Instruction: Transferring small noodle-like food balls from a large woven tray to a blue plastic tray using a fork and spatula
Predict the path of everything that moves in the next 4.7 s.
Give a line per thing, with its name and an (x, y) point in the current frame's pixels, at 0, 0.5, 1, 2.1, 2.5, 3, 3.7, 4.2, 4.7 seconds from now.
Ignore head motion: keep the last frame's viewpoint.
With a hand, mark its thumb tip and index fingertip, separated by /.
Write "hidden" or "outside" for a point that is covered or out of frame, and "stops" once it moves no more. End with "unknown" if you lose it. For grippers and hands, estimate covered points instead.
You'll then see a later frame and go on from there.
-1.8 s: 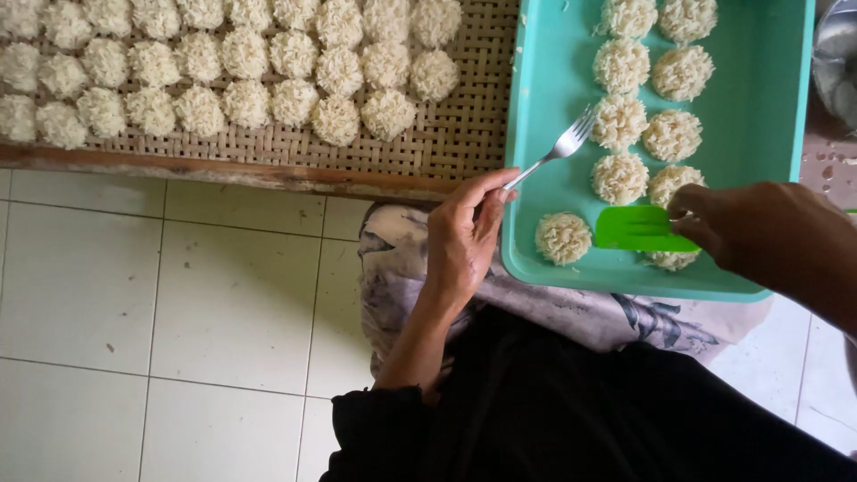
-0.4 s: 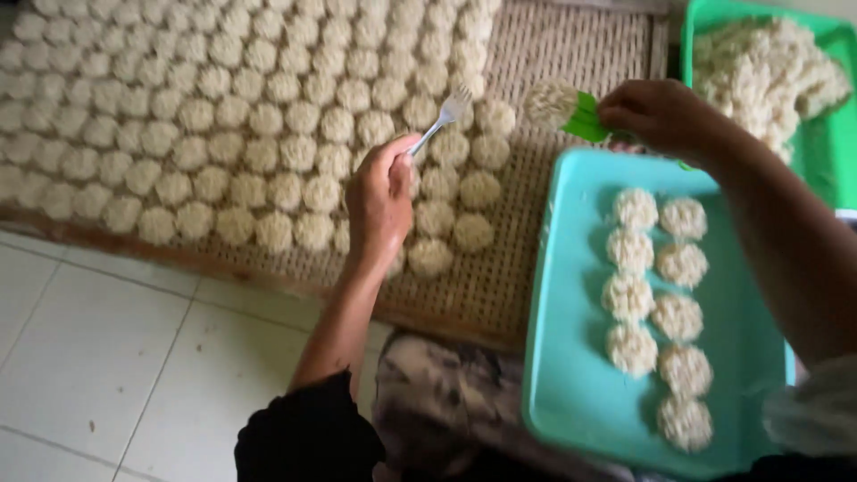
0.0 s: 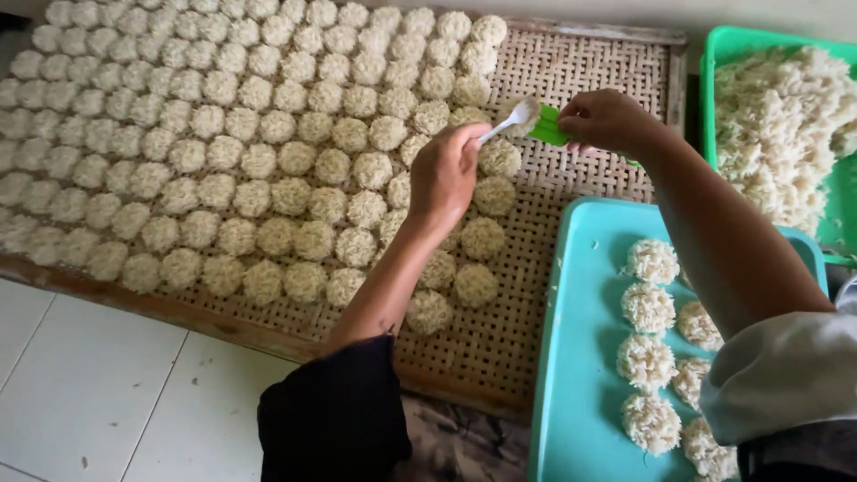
metal fork: (502, 126) (501, 138) (491, 127) (565, 336) (588, 347) (588, 349) (586, 352) (583, 353) (576, 352)
green plastic spatula: (546, 126) (533, 135) (559, 116) (713, 394) (695, 401) (672, 403) (653, 418) (682, 384) (574, 438)
white noodle-like food ball: (522, 115) (506, 122) (500, 129) hidden hidden hidden hidden hidden hidden
white noodle-like food ball: (651, 423) (651, 423) (651, 423) (651, 423) (651, 423) (642, 419) (611, 463) (611, 463) (582, 472)
left hand: (474, 146)/(484, 128) (480, 144)/(491, 137) (469, 138)/(481, 127) (516, 388)/(525, 361) (540, 394)/(549, 369) (537, 393)/(548, 373) stops
right hand: (563, 125)/(562, 132) (547, 135)/(544, 141) (598, 121)/(586, 114) (805, 440)/(769, 385) (781, 444)/(740, 403) (763, 438)/(708, 399) (733, 446)/(683, 412) (776, 431)/(731, 386) (651, 455)/(606, 432)

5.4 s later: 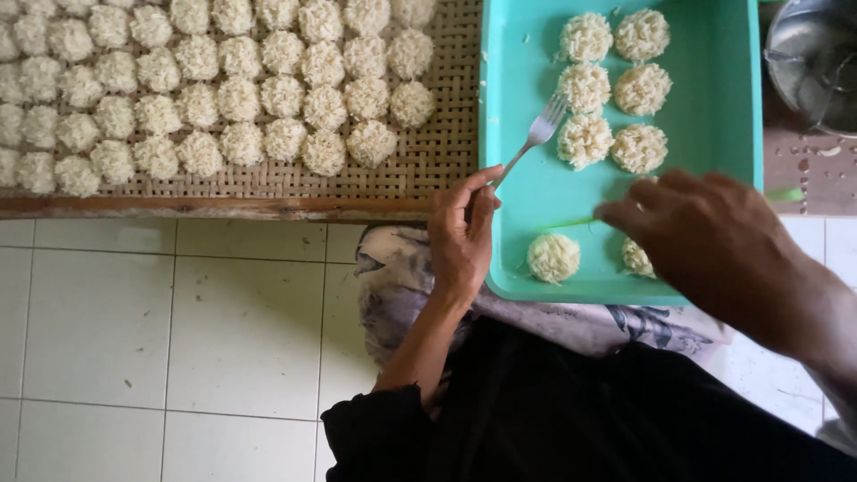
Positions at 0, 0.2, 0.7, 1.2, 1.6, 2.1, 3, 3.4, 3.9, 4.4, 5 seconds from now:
green plastic spatula: (568, 222) (540, 252) (543, 264) (551, 251) (623, 240) (543, 227) (565, 235) (571, 251) (613, 210) (538, 210) (557, 213)
white noodle-like food ball: (553, 257) (558, 266) (559, 254) (560, 262) (568, 255) (533, 255) (564, 257) (558, 239) (540, 232) (536, 234) (548, 238)
right hand: (651, 223)/(603, 208) (596, 245)/(563, 238) (619, 275)/(582, 247) (611, 267)/(606, 252) (701, 249)/(690, 239) (627, 234)/(574, 213) (639, 239)/(594, 220) (656, 253)/(608, 234) (699, 219)/(649, 193) (620, 195)/(570, 183) (632, 210)/(585, 209)

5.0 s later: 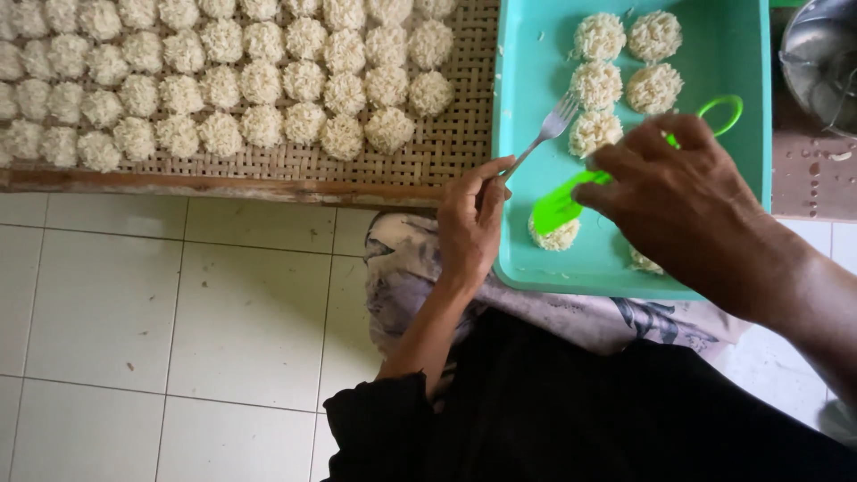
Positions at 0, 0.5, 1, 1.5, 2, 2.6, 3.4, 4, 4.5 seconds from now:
metal fork: (541, 137) (539, 137) (535, 138) (475, 79) outside outside outside outside (547, 80)
green plastic spatula: (562, 205) (628, 198) (557, 228) (612, 147) outside outside outside outside (675, 67)
white noodle-like food ball: (553, 229) (552, 225) (524, 247) (561, 160) outside outside outside stops
left hand: (502, 185)/(510, 165) (501, 186)/(508, 164) (496, 186)/(504, 165) (433, 136)/(446, 111) outside outside outside outside (512, 137)/(523, 119)
right hand: (636, 202)/(590, 201) (675, 179)/(663, 179) (583, 209)/(569, 212) (648, 129)/(616, 129) outside outside outside outside (739, 67)/(737, 59)

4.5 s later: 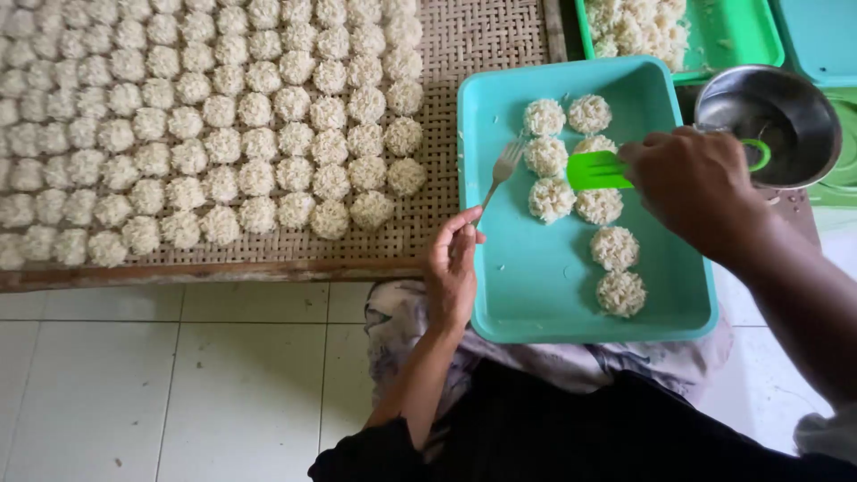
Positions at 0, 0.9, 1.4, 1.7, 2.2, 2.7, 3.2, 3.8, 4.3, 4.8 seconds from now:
green plastic spatula: (599, 170) (570, 174) (518, 227) (500, 251) (522, 252) (521, 257) (535, 273) (601, 239) (556, 194) (518, 271)
white noodle-like food ball: (550, 199) (550, 199) (550, 199) (512, 265) (523, 269) (535, 278) (542, 285) (538, 268) (538, 268) (500, 297)
right hand: (647, 171)/(645, 164) (634, 174)/(603, 163) (578, 205)/(537, 209) (550, 229)/(536, 244) (575, 242)/(546, 237) (573, 241)/(535, 239) (587, 277)/(585, 268) (671, 249)/(666, 240) (616, 193)/(611, 195) (582, 254)/(536, 257)

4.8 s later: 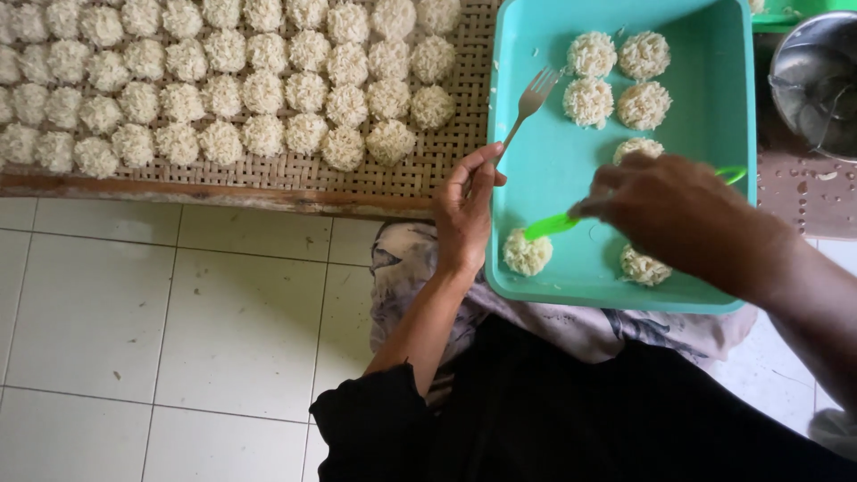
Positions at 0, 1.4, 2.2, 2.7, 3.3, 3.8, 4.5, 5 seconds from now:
metal fork: (521, 116) (516, 115) (513, 117) (514, 118) (521, 123) (523, 126) outside outside
green plastic spatula: (550, 225) (591, 232) (537, 245) (564, 246) (610, 248) (566, 235) outside outside
white noodle-like food ball: (526, 252) (532, 257) (533, 264) (530, 259) (535, 257) (520, 258) outside outside
left hand: (491, 170)/(501, 151) (486, 167)/(496, 148) (484, 169)/(495, 151) (487, 168)/(496, 150) (489, 171)/(500, 152) (491, 173)/(501, 155) (371, 11)/outside outside
right hand: (626, 212)/(573, 211) (649, 234)/(636, 229) (599, 244)/(559, 233) (629, 243)/(589, 234) (662, 245)/(667, 252) (591, 219)/(589, 223) outside outside

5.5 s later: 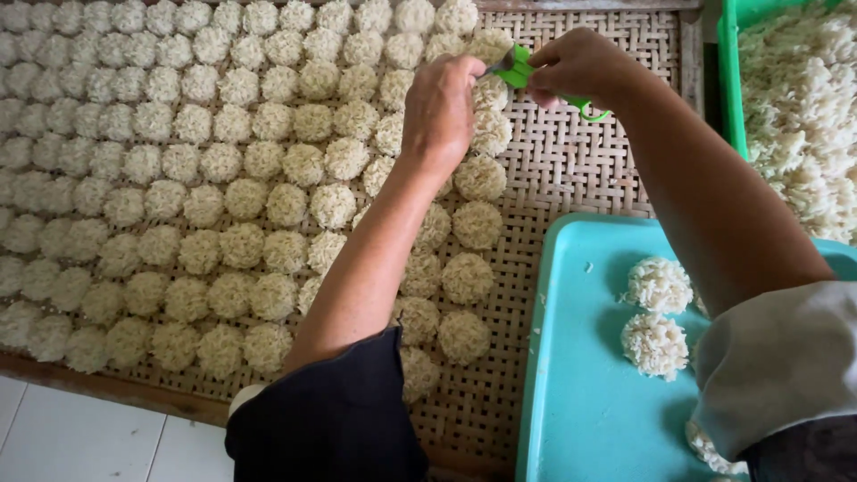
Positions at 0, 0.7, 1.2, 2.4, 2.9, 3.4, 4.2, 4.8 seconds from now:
metal fork: (493, 67) (449, 39) (441, 63) (441, 98) (433, 85) (563, 348) (599, 430) (586, 431)
green plastic spatula: (517, 66) (535, 67) (518, 60) (541, 45) (518, 47) (607, 203) outside (770, 382)
white noodle-like food ball: (491, 50) (484, 82) (484, 82) (484, 82) (484, 82) hidden hidden hidden
left hand: (466, 73)/(478, 72) (418, 62)/(433, 45) (408, 85)/(421, 66) (417, 114)/(428, 100) (404, 113)/(418, 92) (500, 401)/(516, 367) outside/(563, 456) (538, 478)/(552, 444)
right hand: (532, 89)/(526, 86) (593, 61)/(572, 56) (571, 58)/(551, 49) (591, 46)/(568, 34) (580, 44)/(558, 32) unknown

